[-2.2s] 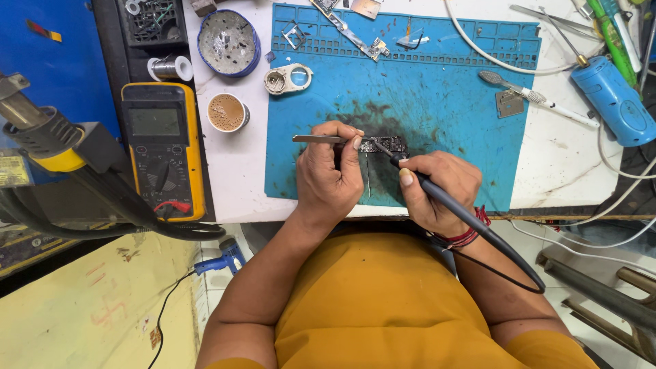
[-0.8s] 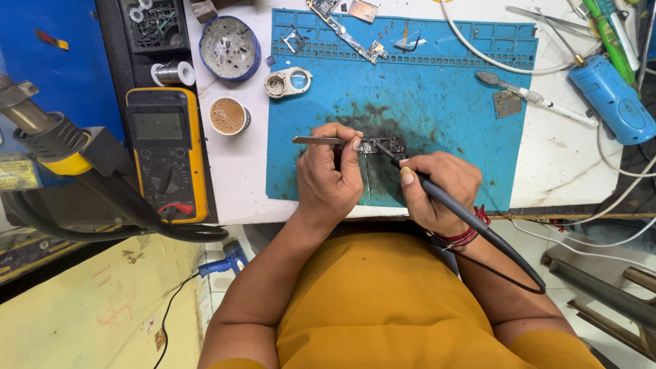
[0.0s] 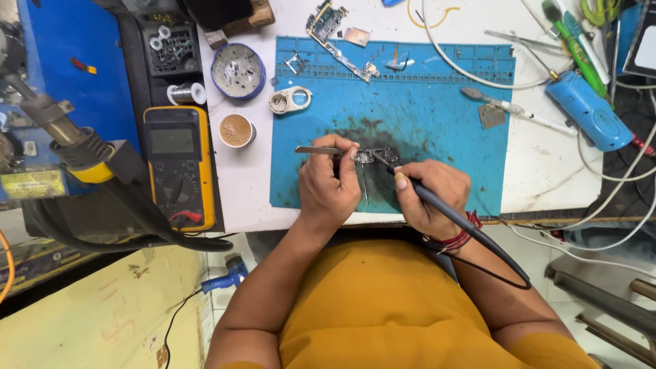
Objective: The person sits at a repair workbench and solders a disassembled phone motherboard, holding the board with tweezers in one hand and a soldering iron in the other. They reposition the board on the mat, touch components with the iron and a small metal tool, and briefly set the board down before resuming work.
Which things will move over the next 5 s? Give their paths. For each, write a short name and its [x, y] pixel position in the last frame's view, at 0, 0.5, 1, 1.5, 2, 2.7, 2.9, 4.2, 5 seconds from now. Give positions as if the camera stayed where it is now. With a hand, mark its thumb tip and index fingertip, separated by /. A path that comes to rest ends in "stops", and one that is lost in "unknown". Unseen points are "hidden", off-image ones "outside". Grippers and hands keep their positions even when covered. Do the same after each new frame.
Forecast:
small black phone motherboard: [373, 156] [373, 158] [379, 156] [373, 151] [368, 156] [371, 157] [375, 160] [390, 171] [394, 169]
metal tweezers: [327, 151] [327, 153] [332, 157] [328, 156] [325, 155] [330, 157] [333, 159] [347, 170] [348, 168]
dark grey corded soldering iron: [442, 207] [440, 209] [458, 210] [457, 207] [440, 213] [443, 215] [447, 217] [460, 228] [472, 224]
left hand: [353, 149]/[346, 143] [352, 152]/[344, 146] [357, 152]/[351, 147] [356, 153]/[348, 145] [351, 154]/[343, 148] [355, 156]/[347, 150] [358, 158]/[351, 152] [372, 168]/[365, 162] [373, 166]/[366, 161]
right hand: [400, 172]/[403, 174] [399, 175]/[402, 175] [412, 177]/[417, 181] [414, 172]/[416, 175] [394, 179]/[400, 176] [398, 180]/[402, 178] [402, 183]/[408, 180] [414, 195]/[420, 192] [420, 192]/[427, 191]

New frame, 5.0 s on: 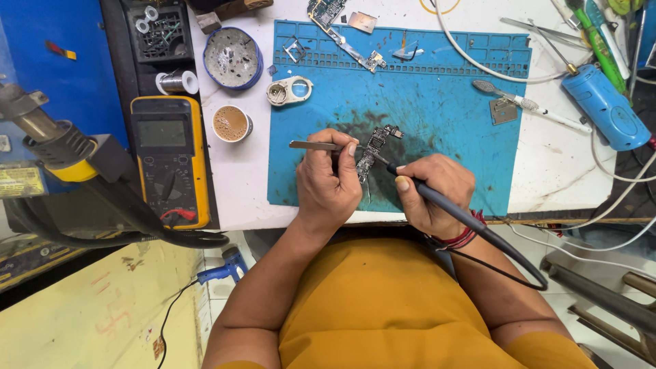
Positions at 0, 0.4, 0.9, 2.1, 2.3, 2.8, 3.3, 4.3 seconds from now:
metal tweezers: [324, 147] [327, 148] [326, 147] [329, 147] [320, 143] [336, 139] stops
right hand: [399, 173]/[406, 173] [397, 174]/[405, 172] [396, 174]/[404, 172] [401, 173]/[407, 173] [411, 168]/[417, 169] [405, 167]/[412, 165] stops

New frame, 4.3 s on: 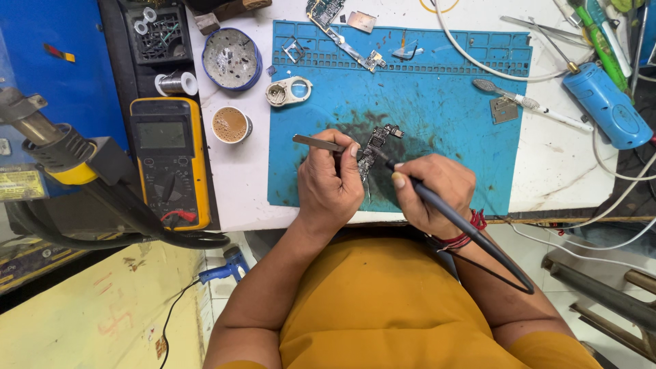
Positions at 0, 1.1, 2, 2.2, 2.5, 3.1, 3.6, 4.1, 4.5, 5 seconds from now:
small black phone motherboard: [373, 148] [365, 140] [364, 139] [365, 139] [368, 140] [368, 143] [365, 139] stops
metal tweezers: [327, 145] [318, 137] [319, 137] [320, 137] [322, 138] [320, 140] [317, 138] stops
dark grey corded soldering iron: [445, 209] [445, 203] [442, 198] [444, 198] [444, 199] [446, 201] [443, 199] [443, 198] [445, 196] [439, 195]
left hand: [353, 146]/[345, 141] [345, 138]/[336, 132] [346, 136]/[337, 129] [347, 136]/[338, 130] [349, 138]/[340, 131] [349, 139]/[341, 134] [346, 136]/[337, 131] stops
right hand: [397, 171]/[404, 169] [398, 163]/[400, 160] [388, 157]/[394, 157] [390, 157]/[395, 157] [392, 158]/[395, 157] [393, 163]/[398, 162] [391, 159]/[396, 160] [392, 159]/[397, 160] [391, 157]/[396, 158] [387, 156]/[393, 154]

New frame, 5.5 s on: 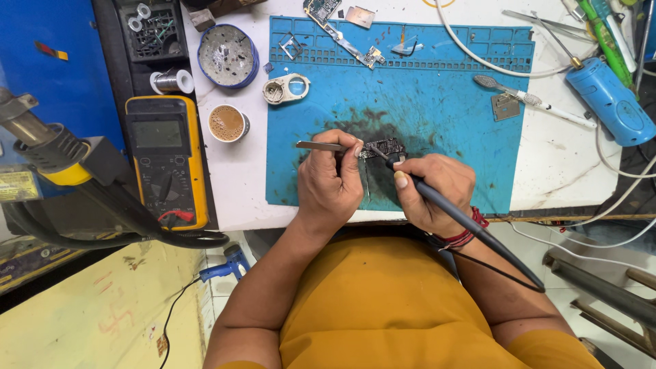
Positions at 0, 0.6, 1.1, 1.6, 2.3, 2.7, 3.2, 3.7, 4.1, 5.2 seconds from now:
small black phone motherboard: [377, 149] [375, 146] [373, 142] [373, 135] [380, 131] [378, 129] stops
metal tweezers: [329, 147] [324, 145] [322, 139] [326, 136] [330, 131] [331, 130] [328, 130] [329, 129] stops
dark grey corded soldering iron: [450, 209] [449, 204] [453, 201] [418, 180] [459, 188] [458, 187] [457, 185] [466, 184] [461, 186] [455, 185]
left hand: [358, 144]/[350, 140] [354, 143]/[345, 137] [350, 138]/[342, 132] [355, 133]/[347, 128] [360, 128]/[352, 123] stops
right hand: [398, 170]/[404, 166] [399, 167]/[405, 167] [402, 160]/[404, 158] [389, 149]/[399, 129] [408, 149]/[410, 151] [406, 146]/[409, 149] [406, 146]/[409, 149] [412, 144]/[414, 147] [408, 144]/[412, 149] [406, 145]/[409, 146]

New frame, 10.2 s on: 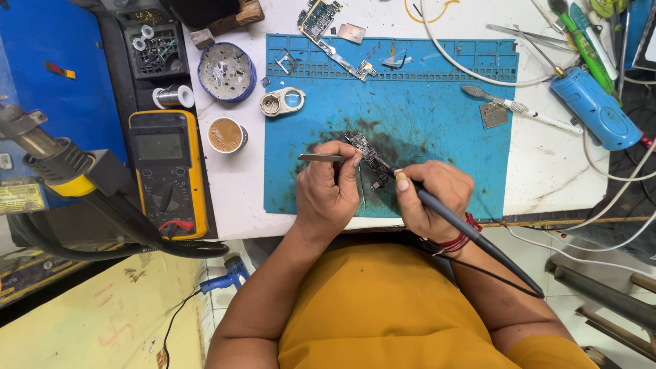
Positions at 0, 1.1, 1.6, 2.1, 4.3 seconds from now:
small black phone motherboard: [369, 155] [364, 156] [363, 157] [358, 159] [351, 160]
metal tweezers: [330, 158] [326, 161] [325, 162] [320, 163] [312, 164]
dark grey corded soldering iron: [448, 214] [441, 216] [440, 218] [437, 220] [425, 223]
left hand: [355, 155]/[349, 150] [352, 157]/[346, 153] [351, 157]/[345, 153] [346, 159]/[339, 155] [338, 160]/[331, 156]
right hand: [401, 174]/[406, 175] [394, 176]/[397, 178] [391, 178]/[397, 181] [387, 180]/[392, 182] [380, 181]/[385, 183]

